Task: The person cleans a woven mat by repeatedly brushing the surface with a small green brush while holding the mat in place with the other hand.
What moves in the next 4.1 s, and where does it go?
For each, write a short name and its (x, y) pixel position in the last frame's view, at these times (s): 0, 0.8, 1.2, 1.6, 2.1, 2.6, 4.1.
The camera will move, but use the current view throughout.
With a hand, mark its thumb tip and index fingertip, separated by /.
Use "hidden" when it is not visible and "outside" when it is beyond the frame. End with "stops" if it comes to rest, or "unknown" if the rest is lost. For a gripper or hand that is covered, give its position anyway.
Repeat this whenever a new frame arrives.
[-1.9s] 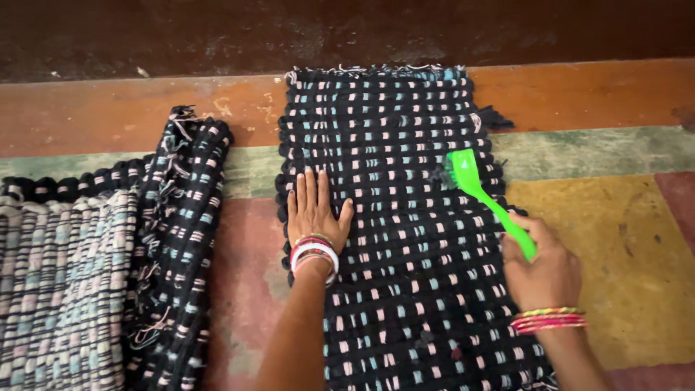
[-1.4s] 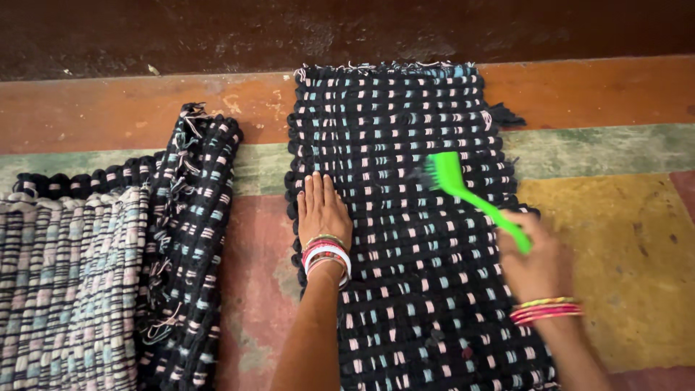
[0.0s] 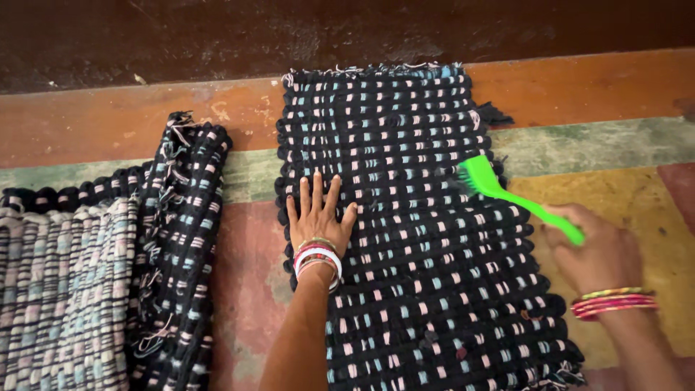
green long-handled scrub brush: (510, 197) (517, 186) (493, 202) (448, 205) (481, 194) (511, 197) (385, 205)
left hand: (354, 205)/(334, 175) (367, 203)/(346, 174) (367, 204)/(346, 175) (366, 202)/(345, 173) (366, 204)/(345, 175) (372, 216)/(359, 181) (319, 212)/(309, 176)
right hand: (546, 229)/(549, 208) (542, 224)/(548, 204) (532, 234)/(532, 211) (487, 241)/(491, 218) (512, 237)/(516, 216) (537, 231)/(544, 211) (423, 236)/(420, 213)

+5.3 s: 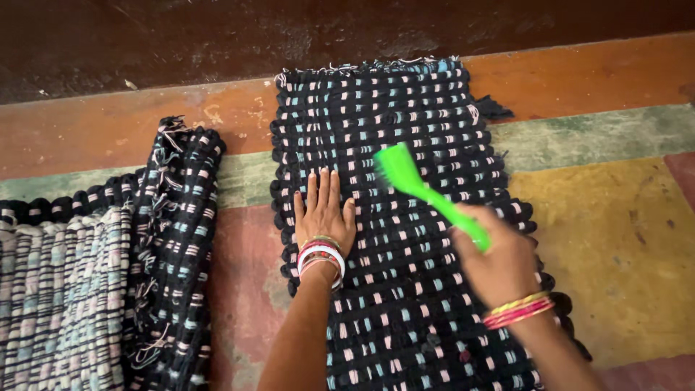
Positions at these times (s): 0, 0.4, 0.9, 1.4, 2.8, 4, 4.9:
green long-handled scrub brush: (427, 194) (510, 181) (448, 181) (452, 182) (447, 216) (423, 221) (473, 192)
left hand: (350, 200)/(331, 170) (343, 188)/(311, 166) (359, 197)/(339, 165) (354, 192)/(344, 160) (363, 190)/(344, 161) (364, 205)/(350, 171) (322, 212)/(310, 188)
right hand: (462, 228)/(470, 205) (529, 218)/(536, 201) (482, 214)/(484, 193) (483, 222)/(488, 198) (485, 253)/(486, 227) (461, 259)/(461, 235) (499, 227)/(504, 207)

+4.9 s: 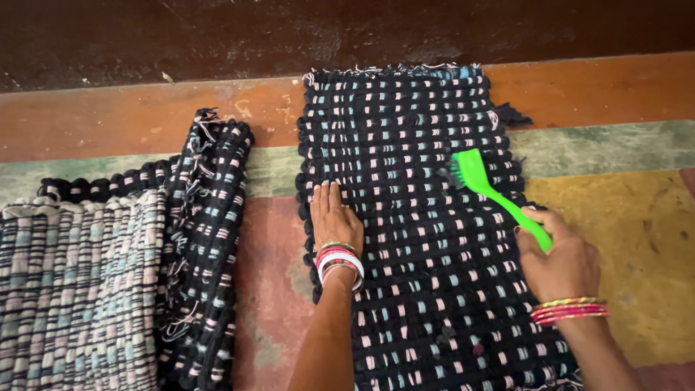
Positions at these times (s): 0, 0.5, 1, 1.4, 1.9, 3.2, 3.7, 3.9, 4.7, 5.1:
green long-handled scrub brush: (494, 195) (472, 200) (432, 206) (508, 196) (550, 195) (523, 196) (538, 198) (506, 196) (440, 218) (514, 196)
left hand: (343, 208)/(332, 184) (344, 208)/(329, 185) (352, 200)/(331, 181) (375, 207)/(377, 175) (392, 202)/(375, 173) (382, 201)/(364, 170) (379, 200)/(363, 170) (379, 200)/(363, 172) (377, 201)/(363, 172) (363, 195)/(340, 168)
right hand: (519, 230)/(525, 211) (507, 231)/(507, 212) (471, 246)/(471, 224) (532, 238)/(543, 217) (576, 231)/(583, 211) (546, 233)/(554, 213) (566, 234)/(577, 217) (530, 235)/(539, 216) (476, 259)/(475, 237) (534, 233)/(545, 213)

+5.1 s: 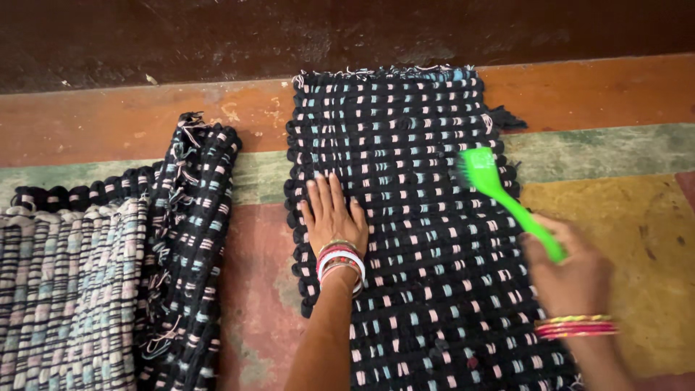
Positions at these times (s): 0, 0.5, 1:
green long-handled scrub brush: (506, 200) (491, 198) (442, 204)
left hand: (353, 200)/(329, 173) (361, 210)/(343, 178) (341, 211)/(325, 183)
right hand: (527, 237)/(537, 216) (520, 229)/(524, 209) (475, 236)/(476, 218)

